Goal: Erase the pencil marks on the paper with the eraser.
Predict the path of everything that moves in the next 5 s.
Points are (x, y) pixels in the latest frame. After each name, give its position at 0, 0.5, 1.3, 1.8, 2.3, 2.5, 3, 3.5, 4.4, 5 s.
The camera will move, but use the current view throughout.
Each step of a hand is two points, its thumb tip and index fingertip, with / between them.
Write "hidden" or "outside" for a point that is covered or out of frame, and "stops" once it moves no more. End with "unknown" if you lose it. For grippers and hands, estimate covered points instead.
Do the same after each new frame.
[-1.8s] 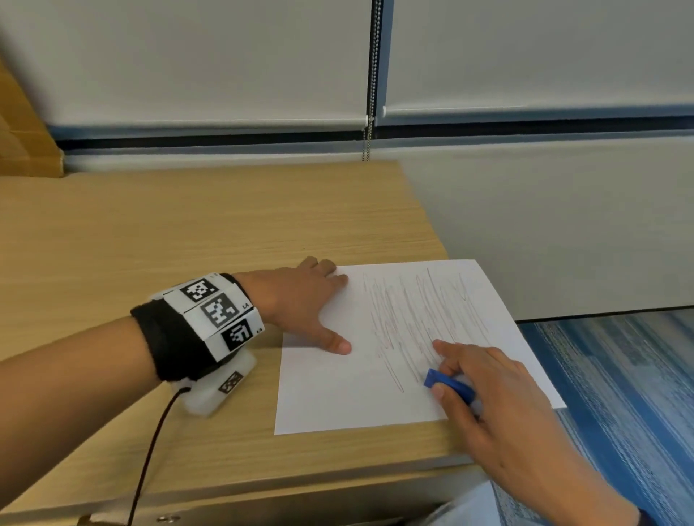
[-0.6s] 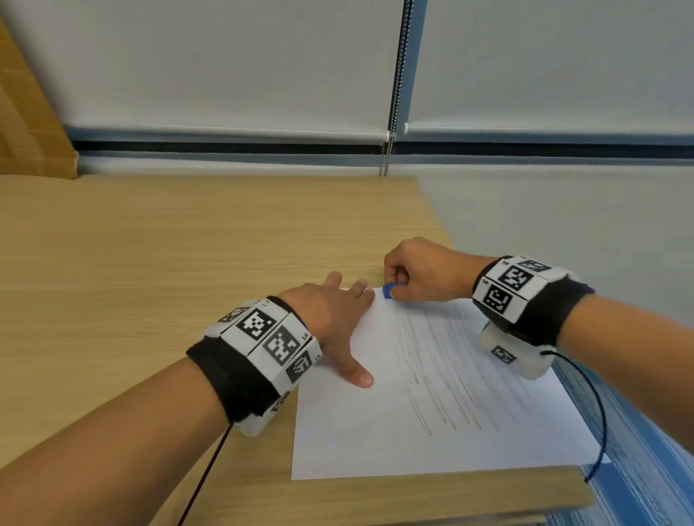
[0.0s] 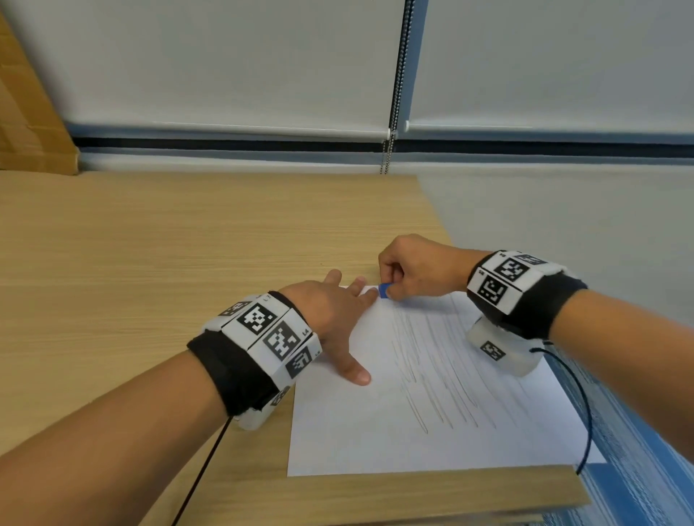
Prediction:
blue eraser: (386, 291) (391, 314) (392, 304) (409, 352) (396, 329) (408, 351) (417, 366) (401, 357) (421, 414) (426, 422)
left hand: (359, 384)/(375, 289) (359, 384)/(376, 290) (360, 383)/(374, 289) (359, 385)/(374, 291) (361, 383)/(374, 290) (360, 384)/(373, 290) (360, 384)/(373, 290) (361, 383)/(373, 290) (360, 381)/(381, 297) (395, 425)/(383, 300)
right hand: (383, 294)/(389, 291) (394, 318)/(396, 313) (392, 311)/(394, 307) (400, 356)/(398, 348) (388, 334)/(391, 329) (395, 350)/(395, 346) (406, 372)/(403, 367) (397, 365)/(397, 363) (416, 413)/(409, 408) (421, 420)/(414, 414)

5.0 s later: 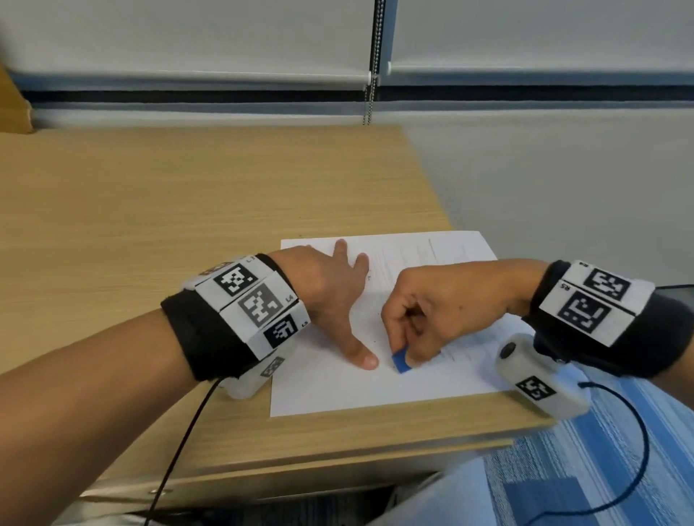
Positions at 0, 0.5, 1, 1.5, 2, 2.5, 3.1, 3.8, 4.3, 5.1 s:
blue eraser: (403, 360) (402, 345) (394, 328) (405, 357) (385, 271) (377, 249) (406, 322) (407, 321) (404, 306) (391, 266)
left hand: (375, 366)/(363, 249) (374, 365)/(356, 247) stops
right hand: (398, 358)/(392, 354) (401, 354)/(397, 349) (392, 336)/(386, 332) (402, 356)/(399, 353) (379, 272)/(385, 269) (372, 256)/(377, 253) (393, 323)/(392, 319) (398, 323)/(398, 317) (396, 314)/(396, 309) (380, 271)/(384, 268)

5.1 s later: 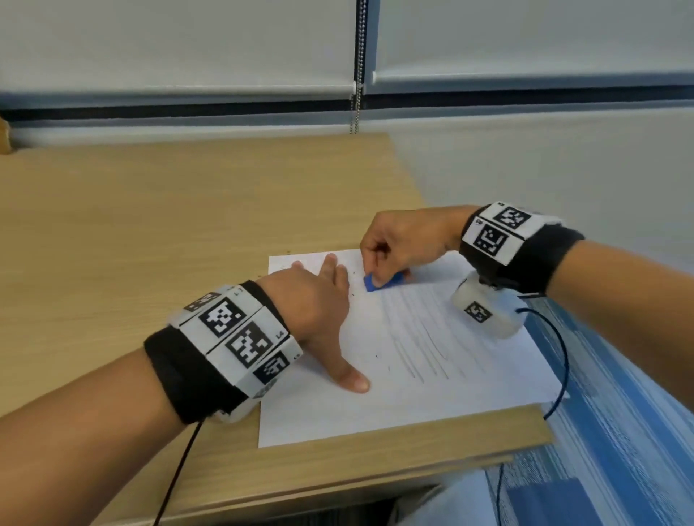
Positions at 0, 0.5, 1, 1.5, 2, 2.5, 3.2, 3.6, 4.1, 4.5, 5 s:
blue eraser: (382, 281) (391, 297) (383, 271) (378, 271) (390, 259) (388, 274) (397, 284) (397, 299) (403, 291) (403, 323) (401, 317)
left hand: (365, 390)/(342, 262) (359, 393)/(347, 264) (359, 392)/(346, 263) (359, 390)/(346, 262) (358, 389)/(356, 261) (356, 333)/(340, 245) (361, 382)/(363, 249) (365, 381)/(364, 249) (368, 376)/(359, 247) unknown
right hand: (370, 287)/(374, 283) (379, 294)/(378, 294) (371, 270)/(365, 265) (365, 271)/(362, 267) (380, 257)/(377, 256) (375, 271)/(374, 270) (385, 277)/(382, 276) (384, 291)/(378, 292) (391, 287)/(387, 290) (391, 315)/(385, 317) (391, 310)/(382, 315)

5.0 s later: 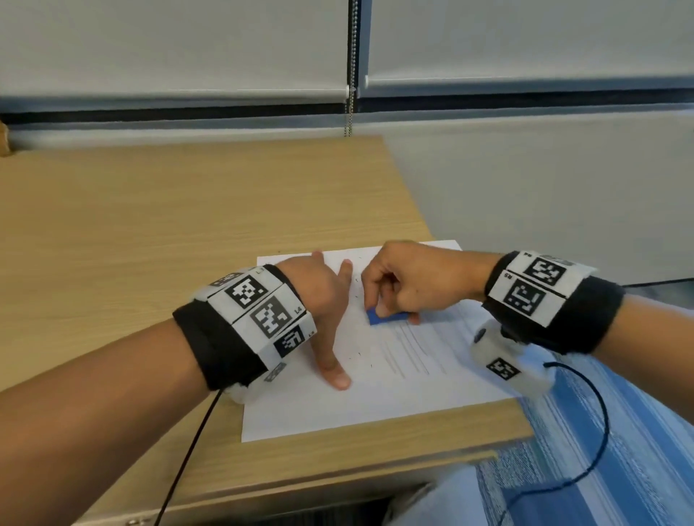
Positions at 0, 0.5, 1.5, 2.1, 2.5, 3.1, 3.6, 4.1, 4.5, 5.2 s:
blue eraser: (387, 316) (403, 356) (406, 353) (441, 352) (457, 385) stops
left hand: (352, 372)/(349, 247) (352, 379)/(351, 249) (345, 380)/(346, 251) (343, 378)/(347, 249) (339, 389)/(337, 269) (353, 365)/(348, 279) (348, 322)/(328, 259) (361, 319)/(339, 261) (395, 357)/(401, 293) (338, 332)/(331, 272)
right hand: (377, 308)/(369, 314) (391, 344)/(382, 351) (398, 341)/(387, 352) (438, 350)/(417, 337) (459, 391)/(436, 378) (452, 411)/(441, 347) (459, 395)/(442, 342) (466, 380)/(452, 317) (462, 391)/(437, 352) (455, 398)/(441, 355)

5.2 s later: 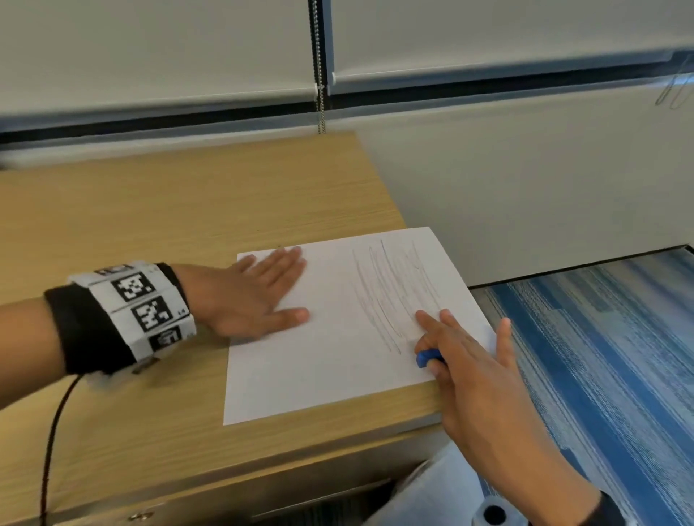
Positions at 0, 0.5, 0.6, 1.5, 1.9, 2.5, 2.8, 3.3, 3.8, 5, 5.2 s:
blue eraser: (429, 357) (430, 356) (429, 354) (361, 244) (355, 242) (356, 255) (366, 264) (356, 253) (365, 278) (373, 284) (350, 257)
left hand: (315, 316)/(309, 263) (332, 312)/(323, 246) (332, 325)/(336, 248) (324, 326)/(332, 241) (325, 325)/(333, 239) (322, 328)/(343, 243) stops
right hand: (432, 370)/(415, 331) (435, 366)/(416, 348) (435, 370)/(414, 348) (350, 243)/(356, 241) (346, 244)/(352, 243) (356, 259)/(355, 255) (361, 268)/(359, 262) (356, 261)/(353, 256) (357, 283)/(353, 278) (364, 288)/(361, 283) (350, 265)/(349, 262)

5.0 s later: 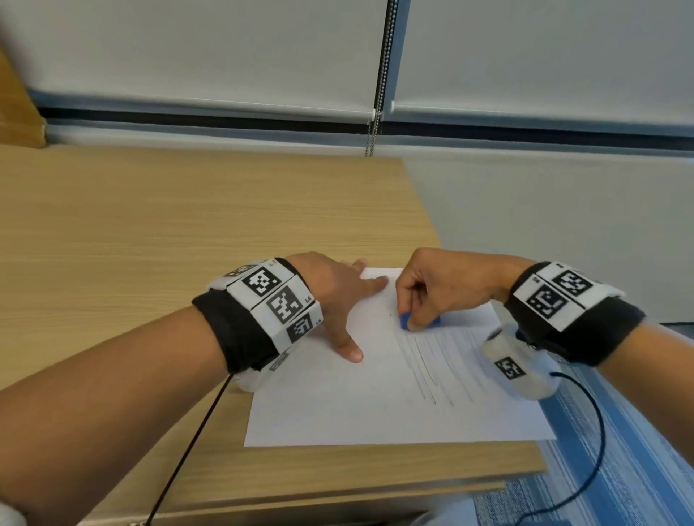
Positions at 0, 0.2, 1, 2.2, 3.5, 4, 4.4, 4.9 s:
blue eraser: (416, 321) (394, 289) (411, 354) (421, 393) (425, 380) (428, 358) (406, 292) (407, 303)
left hand: (353, 360)/(385, 273) (353, 360)/(387, 274) (352, 361)/(385, 274) (378, 413)/(397, 299) (374, 413)/(383, 290) (376, 413)/(382, 289) (374, 414)/(380, 286) (375, 413)/(378, 284)
right hand: (406, 324)/(403, 318) (393, 297)/(392, 293) (407, 357)/(404, 351) (416, 399)/(408, 390) (413, 379)/(421, 375) (412, 365)/(411, 358) (398, 297)/(404, 293) (405, 305)/(410, 303)

